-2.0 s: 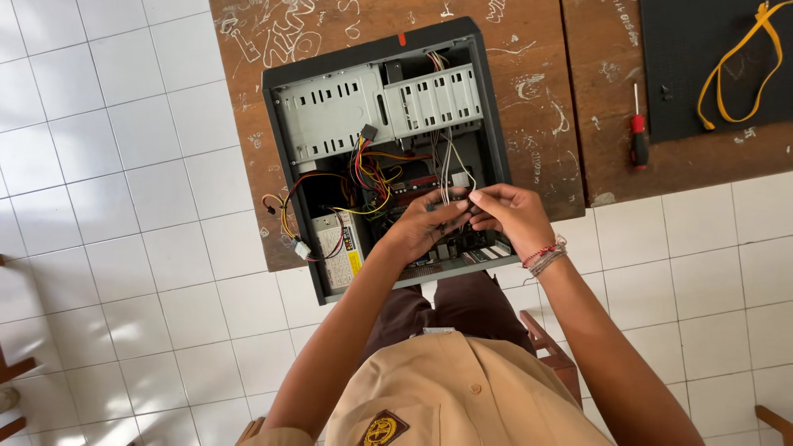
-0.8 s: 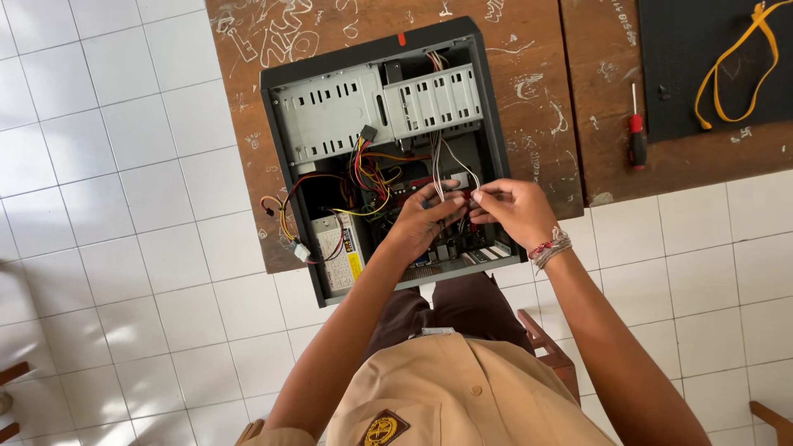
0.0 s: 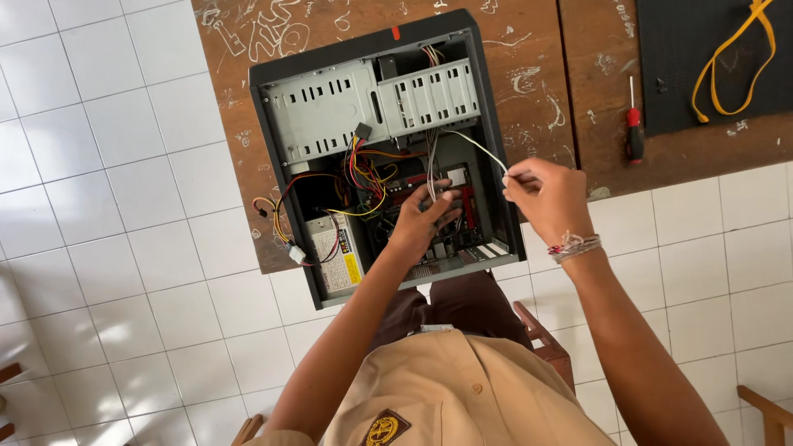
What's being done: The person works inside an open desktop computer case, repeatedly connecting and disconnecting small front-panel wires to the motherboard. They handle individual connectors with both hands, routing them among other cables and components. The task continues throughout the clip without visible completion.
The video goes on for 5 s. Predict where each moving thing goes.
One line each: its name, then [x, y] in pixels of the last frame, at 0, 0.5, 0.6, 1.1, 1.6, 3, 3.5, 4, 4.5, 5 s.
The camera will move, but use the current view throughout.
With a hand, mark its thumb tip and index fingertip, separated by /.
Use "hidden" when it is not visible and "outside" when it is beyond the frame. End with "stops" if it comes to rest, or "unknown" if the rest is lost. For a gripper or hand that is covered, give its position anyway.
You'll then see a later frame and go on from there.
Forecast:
white front-panel cable: [481, 147] [452, 164] [452, 161] [455, 157] [455, 156] [473, 142] [472, 144] [474, 145] [459, 159] [465, 159]
left hand: [448, 195]/[449, 184] [440, 210]/[443, 201] [439, 210]/[444, 202] [438, 212]/[443, 204] [433, 218]/[437, 211] [430, 210]/[436, 206] stops
right hand: [505, 182]/[508, 175] [462, 213]/[461, 211] [470, 214]/[471, 210] [478, 206]/[478, 198] [483, 206]/[480, 200] [493, 177]/[491, 173] [492, 178]/[488, 176] [491, 179]/[489, 175] [475, 197]/[471, 195] [478, 209]/[481, 209]

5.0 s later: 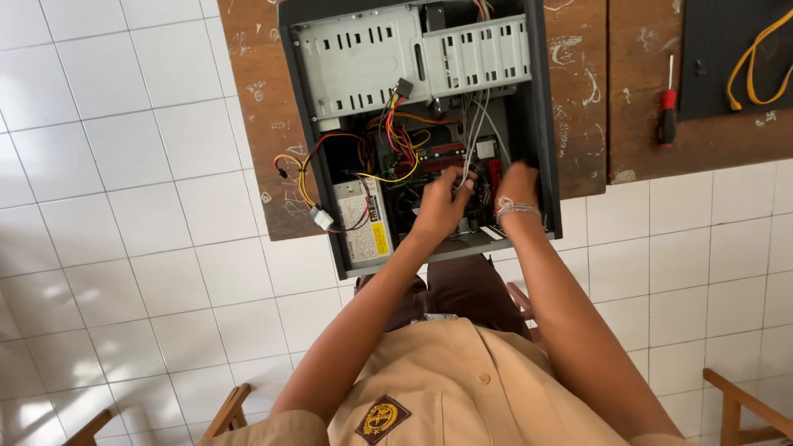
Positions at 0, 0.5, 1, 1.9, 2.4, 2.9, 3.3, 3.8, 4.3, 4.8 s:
gray and white front-panel wire bundle: [471, 146] [468, 144] [469, 143] [469, 145] [468, 143] [470, 143] [474, 145] [490, 148] stops
left hand: [468, 181]/[473, 177] [467, 181]/[472, 176] [467, 180]/[474, 175] [468, 184]/[474, 179] [469, 182]/[473, 177] [471, 182]/[475, 176] [474, 178]/[485, 167] [484, 195]/[482, 178] [489, 189]/[487, 171] [496, 196]/[491, 173]
right hand: [506, 183]/[507, 184] [511, 184]/[510, 186] [504, 176]/[509, 183] [503, 176]/[507, 185] [504, 176]/[508, 181] [504, 181]/[509, 182] [490, 181]/[491, 170] [502, 193]/[499, 184] [512, 179]/[509, 186] [515, 177]/[510, 187]

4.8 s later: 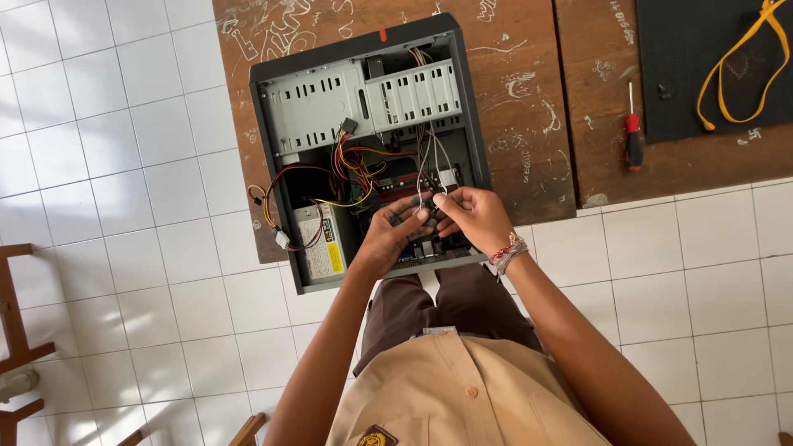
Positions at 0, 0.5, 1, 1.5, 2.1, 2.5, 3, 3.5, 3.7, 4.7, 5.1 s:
gray and white front-panel wire bundle: [421, 168] [419, 169] [417, 171] stops
thin gray-white front-panel wire: [436, 164] [435, 162] [431, 163] [430, 164] [435, 166] [435, 164] [458, 162] [465, 164] [462, 164] stops
left hand: [426, 214]/[428, 195] [426, 213]/[428, 194] [425, 217]/[425, 194] [422, 214]/[421, 192] [414, 205]/[421, 196] stops
right hand: [439, 197]/[441, 207] [438, 196]/[440, 207] [437, 198]/[438, 205] [433, 208]/[435, 206] [446, 197]/[450, 189] [453, 202]/[456, 205] [471, 213]/[477, 218] [479, 213]/[486, 220] [476, 213]/[485, 220] [482, 216]/[483, 218] [475, 218]/[482, 218]

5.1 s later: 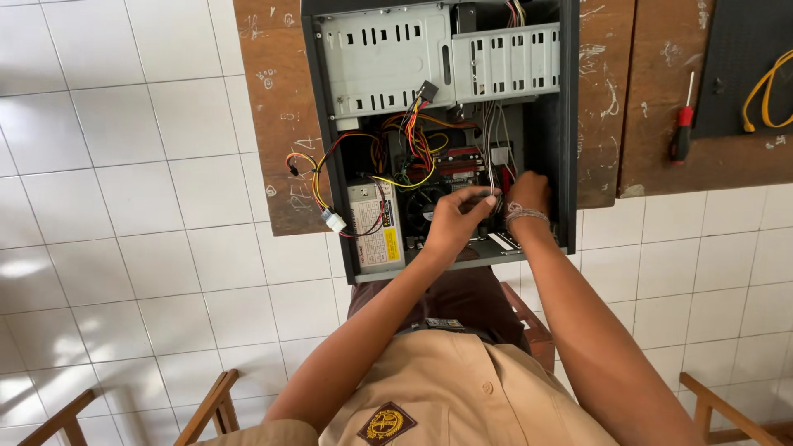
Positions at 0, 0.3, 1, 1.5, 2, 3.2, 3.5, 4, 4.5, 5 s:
gray and white front-panel wire bundle: [488, 155] [489, 154] [487, 156] [489, 156] [490, 155] [488, 156] [489, 155] [491, 152] [510, 160] [514, 159]
left hand: [493, 196]/[496, 189] [492, 197]/[496, 189] [495, 198]/[496, 190] [493, 198]/[496, 190] [495, 198]/[497, 190] [493, 197]/[495, 190] [494, 197]/[495, 189] [502, 195]/[499, 185] [517, 198]/[511, 179] [514, 199]/[508, 179]
right hand: [515, 201]/[521, 201] [514, 200]/[519, 203] [513, 196]/[517, 201] [513, 203]/[521, 205] [514, 193]/[518, 199] [516, 192]/[515, 196] [514, 193]/[513, 195] [530, 202]/[520, 191] [539, 211]/[536, 197] [546, 213]/[542, 196]

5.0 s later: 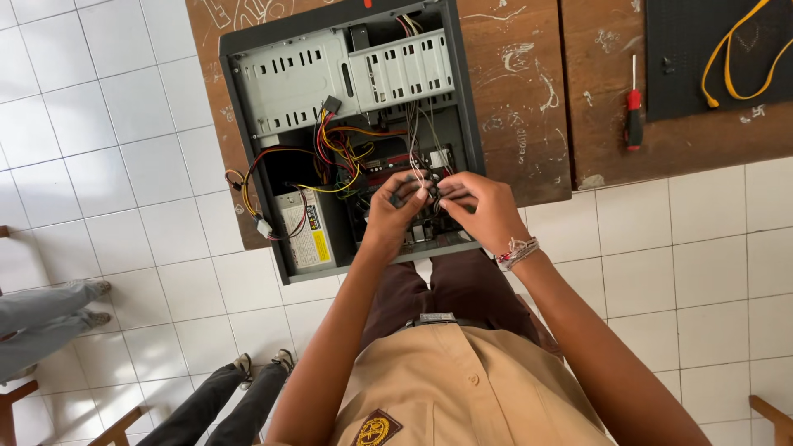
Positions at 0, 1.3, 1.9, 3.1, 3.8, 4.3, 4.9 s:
gray and white front-panel wire bundle: [413, 151] [424, 143] [431, 139] stops
left hand: [424, 190]/[422, 173] [441, 188]/[442, 180] stops
right hand: [445, 199]/[439, 183] [522, 167]/[519, 160] [531, 174]/[527, 166] [534, 176]/[530, 169] [534, 181]/[531, 174] stops

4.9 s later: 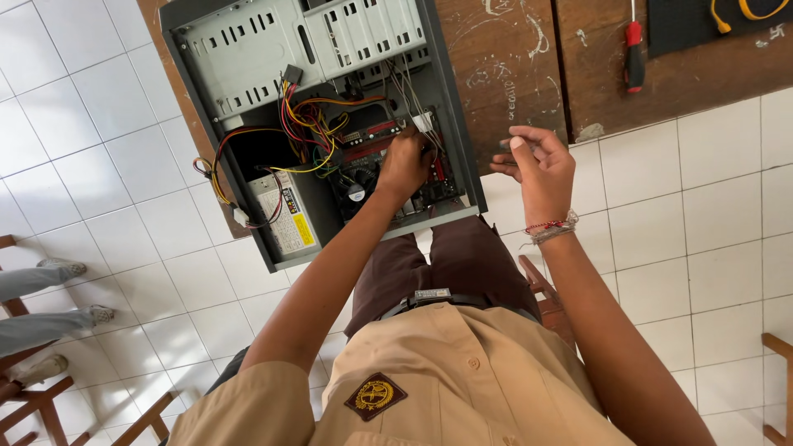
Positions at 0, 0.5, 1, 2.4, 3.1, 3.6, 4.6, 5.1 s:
left hand: [431, 152]/[428, 148] [432, 151]/[427, 146] [433, 152]/[428, 146] [435, 156]/[430, 150] [434, 156]/[431, 150] [437, 155]/[430, 151] [433, 161]/[424, 151] [428, 176]/[412, 162]
right hand: [517, 140]/[513, 132] [516, 141]/[514, 132] [516, 141]/[513, 132] [517, 137]/[513, 129] [518, 136]/[514, 126] [517, 139]/[512, 129] [529, 133]/[526, 125] [516, 115]/[511, 104]

